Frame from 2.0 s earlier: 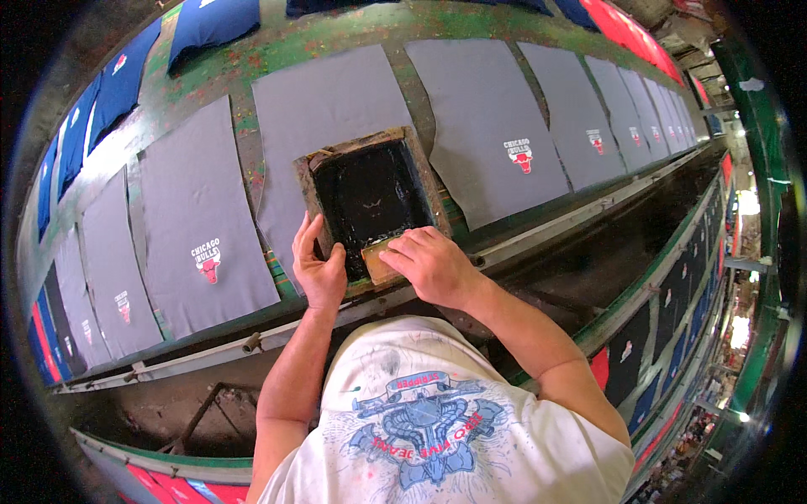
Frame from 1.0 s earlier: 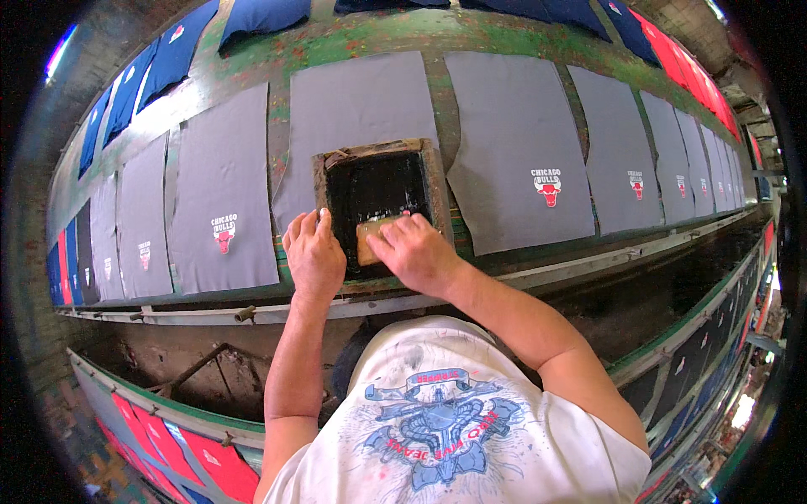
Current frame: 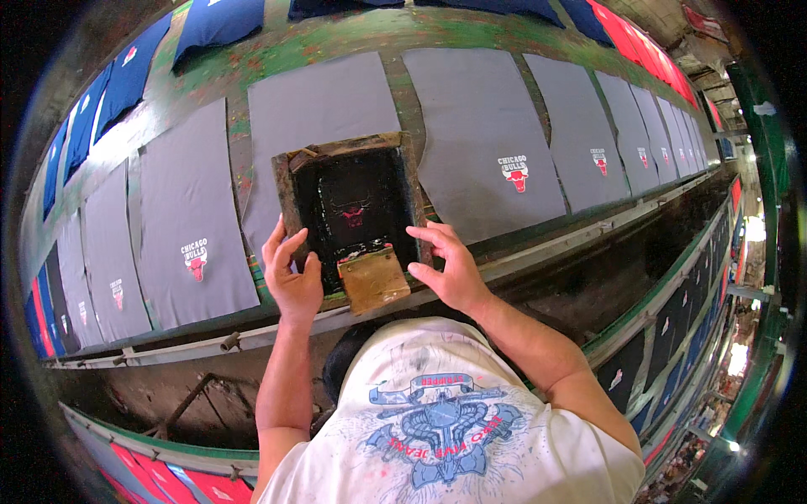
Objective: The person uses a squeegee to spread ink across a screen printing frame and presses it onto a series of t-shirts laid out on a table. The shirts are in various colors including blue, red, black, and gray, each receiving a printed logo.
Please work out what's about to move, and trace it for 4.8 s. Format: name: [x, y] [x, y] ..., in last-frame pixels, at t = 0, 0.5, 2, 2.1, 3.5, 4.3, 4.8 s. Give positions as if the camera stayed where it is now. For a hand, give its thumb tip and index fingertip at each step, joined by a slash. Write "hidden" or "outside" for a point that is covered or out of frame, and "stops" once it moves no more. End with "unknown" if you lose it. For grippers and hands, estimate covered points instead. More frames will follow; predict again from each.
wooden screen printing frame: [352, 217] [425, 186] [510, 187] [510, 186] [506, 186] [500, 184] [507, 184]
small wooden squeegee: [373, 280] [444, 256] [529, 236] [529, 236] [516, 169] [518, 233] [517, 232]
left hand: [308, 257]/[304, 232] [367, 235]/[364, 209] [472, 218]/[471, 209] [472, 218]/[471, 209] [474, 212]/[476, 206] [468, 213]/[472, 206] [465, 212]/[470, 201]
right hand: [410, 271]/[409, 231] [492, 249]/[488, 214] [561, 229]/[555, 205] [561, 229]/[556, 205] [528, 171]/[517, 165] [527, 250]/[515, 236] [545, 222]/[544, 199]

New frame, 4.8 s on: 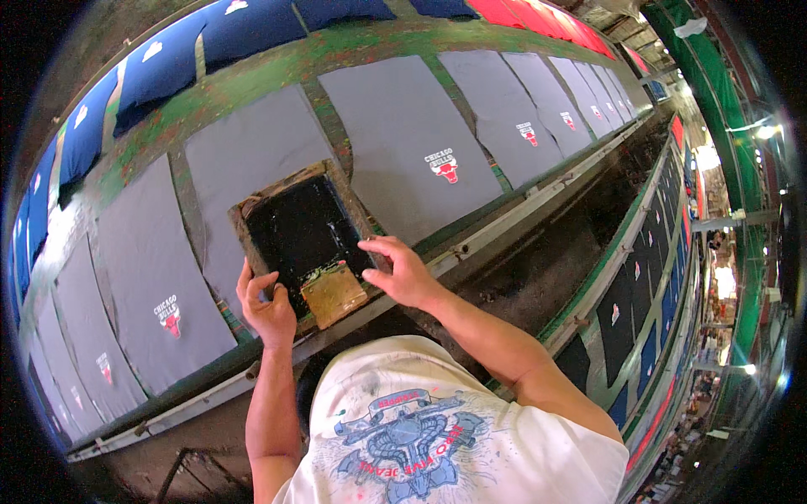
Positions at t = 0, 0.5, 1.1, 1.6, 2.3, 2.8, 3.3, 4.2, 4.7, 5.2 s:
wooden screen printing frame: [309, 246] [377, 193] [439, 178] [441, 176] [441, 177] [436, 181] stops
small wooden squeegee: [333, 295] [407, 244] [472, 222] [475, 218] [473, 214] [473, 214] [467, 207] [465, 213] [466, 214] [471, 210]
left hand: [276, 288]/[273, 277] [338, 242]/[339, 230] [417, 220]/[422, 210] [421, 218]/[425, 208] [415, 217]/[415, 213] [412, 218]/[415, 215] [415, 214]/[405, 196] [396, 188]/[399, 183] stops
right hand: [365, 274]/[362, 245] [444, 231]/[438, 206] [498, 215]/[492, 197] [502, 213]/[494, 195] [501, 211]/[493, 190] [491, 235]/[485, 213] [483, 213]/[468, 203] [484, 216]/[469, 209] [483, 213]/[468, 208] [487, 209]/[472, 204]

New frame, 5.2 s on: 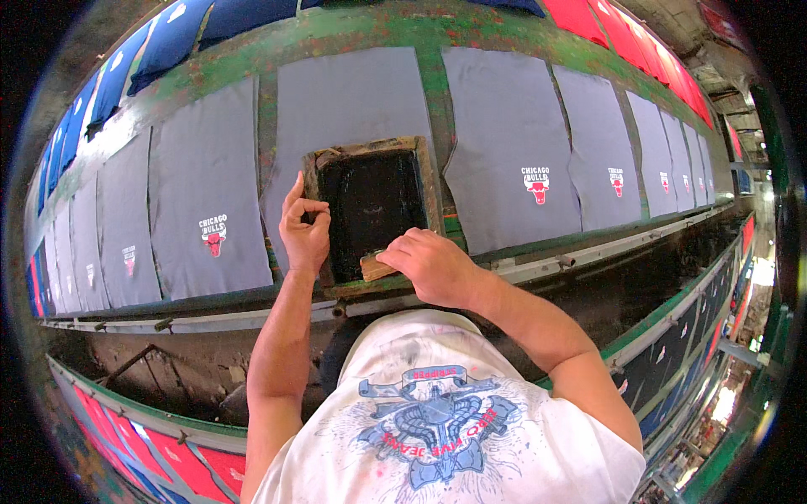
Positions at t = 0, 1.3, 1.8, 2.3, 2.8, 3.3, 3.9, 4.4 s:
wooden screen printing frame: [373, 214] [373, 215] [372, 213] [374, 216] [376, 214] [373, 212] [242, 268] [264, 270]
small wooden squeegee: [387, 265] [393, 277] [389, 275] [373, 185] [382, 268] [387, 282] [259, 348] [285, 345]
left hand: [321, 210]/[323, 206] [325, 231]/[325, 225] [325, 233]/[326, 230] [328, 236]/[327, 233] [327, 235]/[329, 231] [324, 238]/[326, 238] [188, 298]/[180, 285] [208, 303]/[196, 287]
right hand: [404, 272]/[385, 261] [425, 272]/[440, 228] [396, 296]/[382, 279] [389, 191]/[367, 182] [385, 286]/[367, 271] [419, 275]/[442, 222] [330, 368]/[293, 311] [353, 363]/[322, 305]

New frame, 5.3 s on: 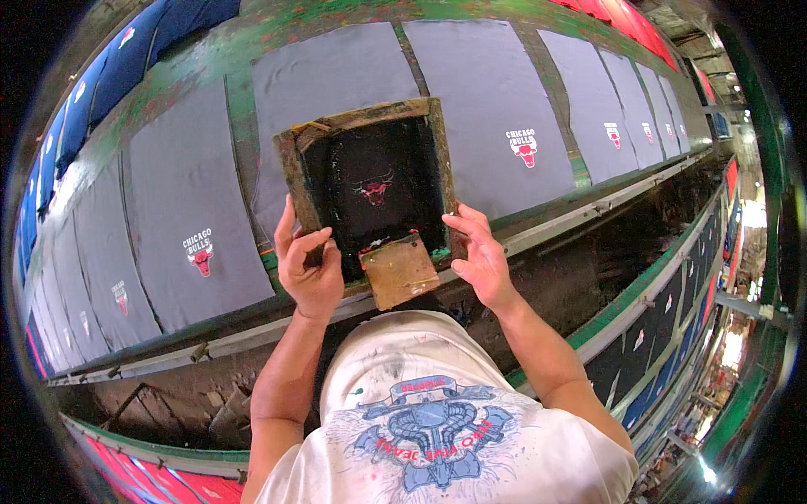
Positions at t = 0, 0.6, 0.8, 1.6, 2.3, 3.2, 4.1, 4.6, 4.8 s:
small wooden squeegee: [400, 271] [402, 267] [401, 266] [394, 264] [402, 227] [364, 159] [390, 259] stops
left hand: [325, 240]/[328, 233] [329, 239]/[328, 232] [329, 238]/[328, 230] [325, 237]/[322, 228] [333, 221]/[331, 208] [327, 220]/[317, 200] [320, 225]/[306, 202] [329, 242]/[317, 206] [322, 241]/[320, 207]
right hand: [451, 268]/[446, 217] [458, 257]/[450, 209] [455, 256]/[450, 208] [486, 246]/[488, 219] [423, 242]/[411, 222] [378, 159]/[355, 150] [402, 277]/[386, 258] [439, 240]/[436, 210] [441, 251]/[440, 219]

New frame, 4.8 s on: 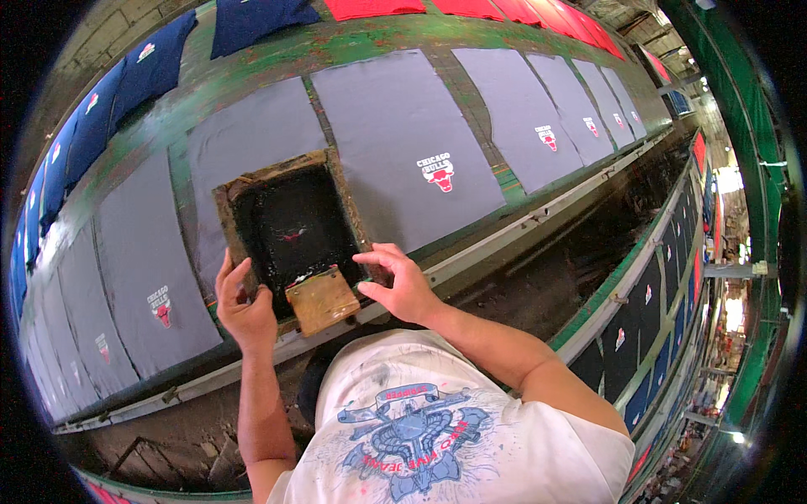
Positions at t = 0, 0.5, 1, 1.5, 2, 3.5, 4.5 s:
wooden screen printing frame: [294, 237] [411, 185] [434, 182] [437, 182] [433, 186] [433, 190] [363, 238]
small wooden squeegee: [322, 300] [443, 247] [466, 237] [465, 233] [470, 228] [466, 234] [407, 305]
left hand: [256, 291]/[248, 260] [380, 240]/[382, 217] [406, 230]/[406, 213] [405, 227]/[403, 215] [404, 226]/[401, 213] [402, 231]/[397, 210] [293, 319]/[299, 305]
right hand: [363, 288]/[358, 258] [480, 235]/[475, 211] [498, 228]/[492, 207] [497, 227]/[491, 207] [499, 234]/[496, 215] [476, 247]/[461, 237] [462, 286]/[435, 244]

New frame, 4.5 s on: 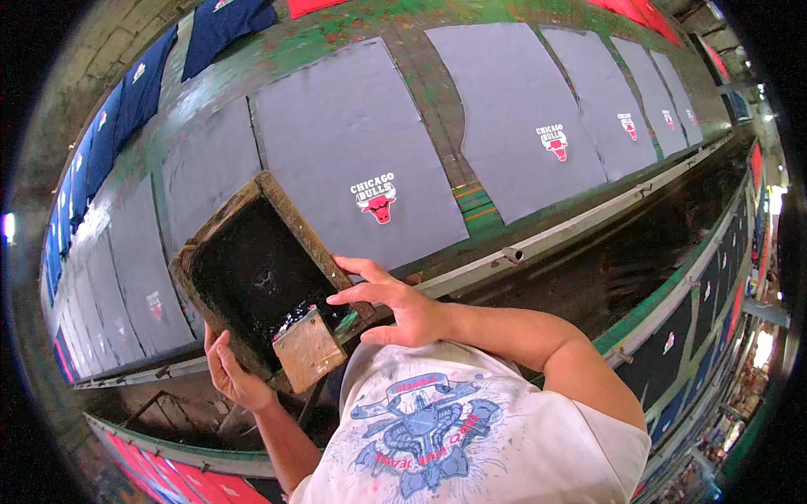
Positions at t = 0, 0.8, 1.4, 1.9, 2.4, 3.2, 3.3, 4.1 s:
wooden screen printing frame: [271, 282] [284, 272] [522, 151] [556, 145] [553, 148] [554, 155] [554, 155] [544, 156]
small wooden squeegee: [309, 350] [317, 345] [562, 218] [588, 201] stops
left hand: [219, 344]/[228, 331] [258, 328]/[245, 318] [479, 212]/[483, 189] [528, 195]/[536, 181] [528, 196]/[534, 186] [523, 196]/[524, 188] [523, 195]/[523, 186] [520, 188]/[521, 180]
right hand: [363, 345]/[331, 300] [374, 345]/[343, 300] [593, 212]/[576, 175] [617, 195]/[605, 169] [616, 197]/[602, 173] [615, 197]/[599, 170] [615, 196]/[599, 169] [611, 197]/[612, 181]

